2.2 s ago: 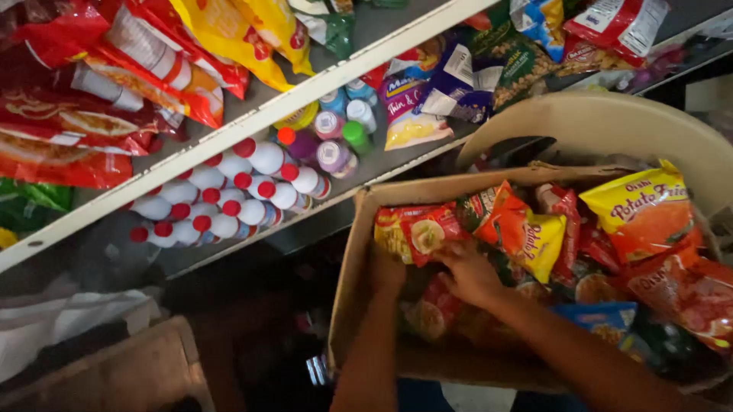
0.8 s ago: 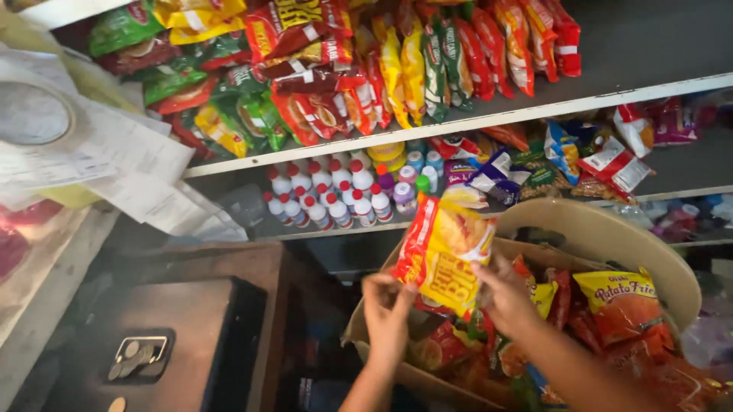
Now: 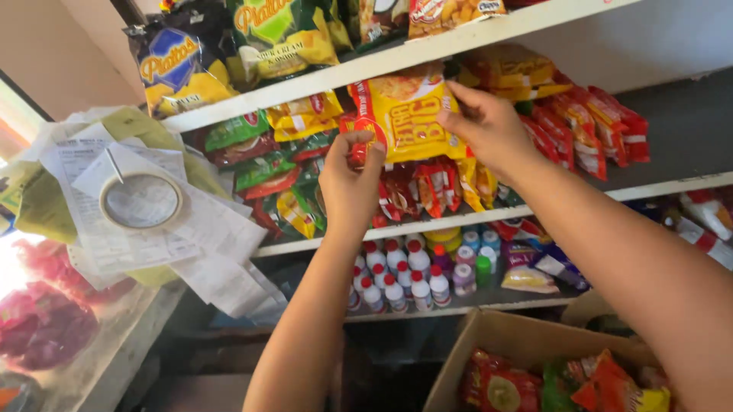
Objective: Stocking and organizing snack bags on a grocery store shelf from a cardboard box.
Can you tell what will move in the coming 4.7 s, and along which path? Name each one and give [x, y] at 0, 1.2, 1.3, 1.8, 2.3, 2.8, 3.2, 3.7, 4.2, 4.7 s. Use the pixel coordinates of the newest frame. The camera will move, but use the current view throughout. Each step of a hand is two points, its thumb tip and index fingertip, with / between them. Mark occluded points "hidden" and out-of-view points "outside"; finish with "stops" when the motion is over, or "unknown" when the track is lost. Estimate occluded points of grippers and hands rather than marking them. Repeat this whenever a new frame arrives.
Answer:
yellow Xtra Big noodle packet: [407, 116] [368, 115] [372, 114] [386, 98] stops
red Xtra Big noodle packet: [502, 387] [502, 387] [502, 387] [502, 387] [502, 387] [502, 387] [510, 390] [508, 402] [515, 358] [536, 247]
left hand: [379, 144]/[370, 140] [362, 132]/[336, 107] [366, 130]/[335, 105] [425, 171]/[420, 147] [528, 305]/[525, 296] [500, 368]/[490, 371] [510, 365]/[493, 357] [495, 361]/[491, 373] [545, 385]/[543, 375] [536, 309]/[485, 269]
right hand: [442, 116]/[442, 82] [390, 109]/[402, 78] [396, 110]/[405, 76] [449, 163]/[443, 130] [532, 303]/[523, 285] [549, 400]/[545, 388] outside/[536, 408] outside [563, 370]/[540, 376] [590, 271]/[619, 215]

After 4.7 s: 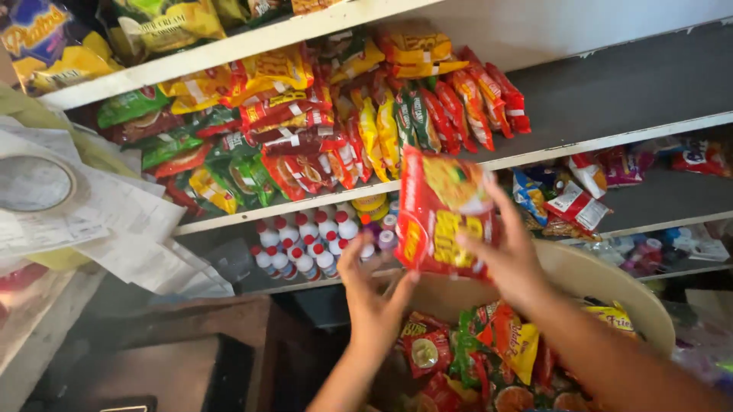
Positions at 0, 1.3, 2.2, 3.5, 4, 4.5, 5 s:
red Xtra Big noodle packet: [447, 215] [383, 108] hidden hidden [369, 137] stops
maroon Xtra Big noodle packet: [415, 328] [415, 328] [415, 328] [429, 334] [441, 323] [452, 280] [382, 115]
left hand: [413, 275]/[367, 241] [347, 145]/[354, 118] [429, 310]/[428, 307] [426, 330]/[415, 332] [445, 345]/[442, 341] [425, 314]/[404, 288] [360, 154]/[355, 135]
right hand: [460, 235]/[489, 181] [402, 98]/[413, 72] [454, 326]/[452, 320] [444, 372]/[438, 375] [460, 336]/[453, 335] [477, 285]/[489, 251] [408, 129]/[412, 93]

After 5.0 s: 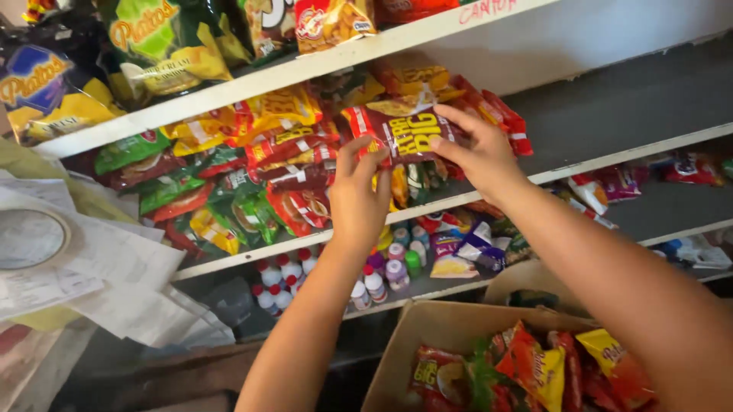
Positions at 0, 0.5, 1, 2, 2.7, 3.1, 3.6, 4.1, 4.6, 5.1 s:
maroon Xtra Big noodle packet: [403, 132] [381, 125] stops
red Xtra Big noodle packet: [441, 375] [441, 375] [441, 375] [441, 375] [441, 375] [460, 319] [459, 322] [466, 289] [394, 163] [339, 118]
left hand: [387, 170]/[382, 152] [362, 154]/[364, 136] [376, 157]/[376, 132] [456, 356]/[450, 362] [460, 341]/[453, 344] [459, 343]/[452, 346] [471, 347]/[463, 352] [473, 358]/[467, 354] [392, 216]/[394, 200] [337, 144]/[330, 131]
right hand: [433, 143]/[433, 108] [401, 130]/[399, 111] [427, 121]/[434, 92] [475, 388]/[470, 374] [463, 369]/[460, 360] [461, 382]/[457, 374] [475, 358]/[463, 370] [489, 289]/[484, 277] [431, 150]/[453, 123] [367, 105]/[374, 79]

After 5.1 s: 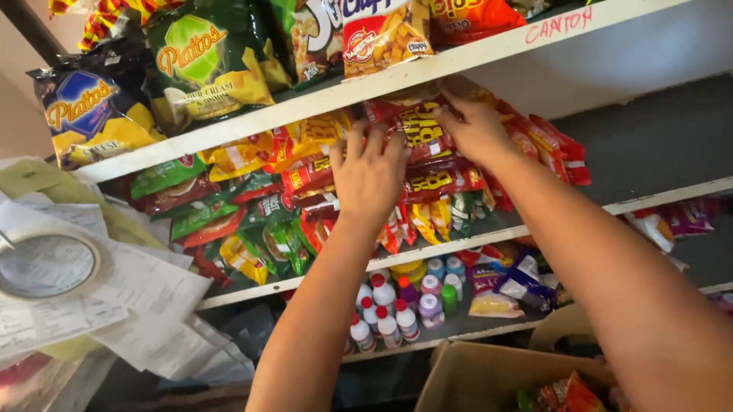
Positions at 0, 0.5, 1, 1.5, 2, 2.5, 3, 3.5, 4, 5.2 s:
red Xtra Big noodle packet: [412, 126] [412, 127] [427, 117] stops
dark green pancit canton packet: outside outside outside outside outside outside outside [494, 297] [342, 140] [307, 132]
left hand: [405, 154]/[398, 139] [412, 150]/[395, 128] [426, 151]/[416, 131] [502, 308]/[501, 291] [515, 386]/[507, 370] outside/[549, 409] outside/[492, 406] [480, 305]/[444, 298] [336, 181]/[297, 158] [290, 135]/[257, 130]
right hand: [434, 115]/[441, 88] [431, 108]/[434, 97] [503, 152]/[509, 126] [563, 324]/[557, 309] [546, 405]/[541, 384] [574, 408]/[564, 389] outside [516, 350]/[545, 302] [372, 163]/[385, 132] [324, 134]/[337, 101]

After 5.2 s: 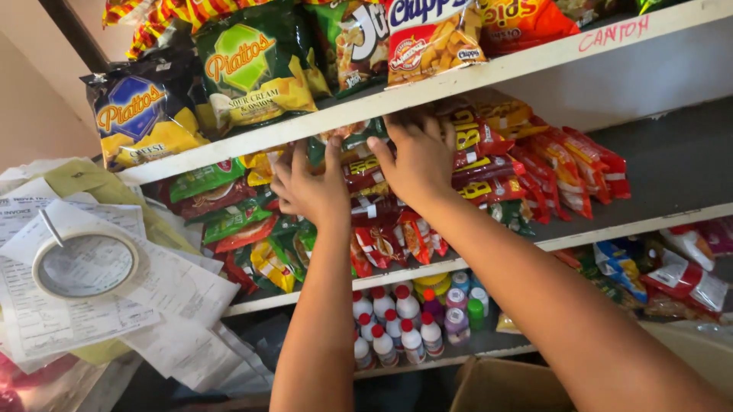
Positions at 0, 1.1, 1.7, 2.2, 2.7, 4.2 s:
dark green pancit canton packet: [349, 140] hidden hidden hidden [358, 124] [358, 124]
light green noodle packet: [535, 384] [535, 384] [524, 389] [525, 387] [528, 385] [435, 116]
left hand: [337, 142]/[304, 136] [536, 368]/[534, 362] outside outside [523, 387]/[517, 385] [432, 144]/[431, 122]
right hand: [373, 142]/[386, 110] [573, 382]/[566, 372] outside outside outside [452, 133]/[456, 113]

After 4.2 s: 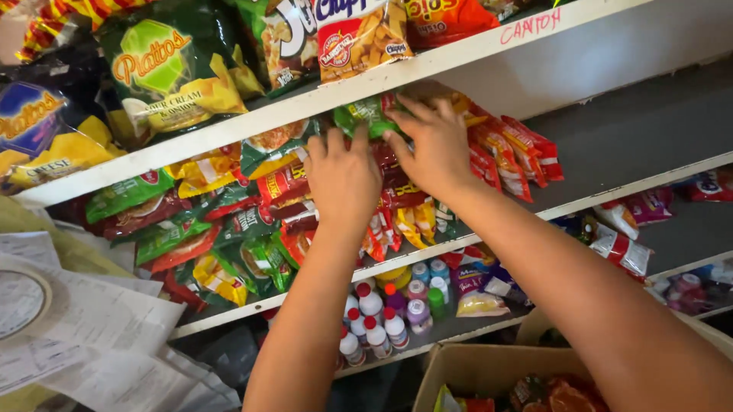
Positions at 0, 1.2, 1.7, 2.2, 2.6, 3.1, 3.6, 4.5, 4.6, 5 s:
red Lucky Me noodle packet: outside outside outside [500, 392] [507, 352] [496, 217] [370, 112] [345, 106] [346, 105] [350, 98]
left hand: [364, 149]/[361, 124] [484, 306]/[481, 301] [494, 409]/[483, 394] outside/[478, 411] [479, 379]/[477, 381] [459, 262]/[448, 245] [352, 141]/[332, 133] [357, 153]/[320, 116] [357, 154]/[323, 114] [420, 268]/[421, 246]
right hand: [387, 134]/[389, 111] [532, 319]/[526, 311] [533, 404]/[530, 394] outside [530, 409]/[521, 392] [496, 255]/[514, 214] [391, 115]/[414, 90] [367, 141]/[368, 89] [374, 144]/[377, 92] [481, 258]/[482, 231]

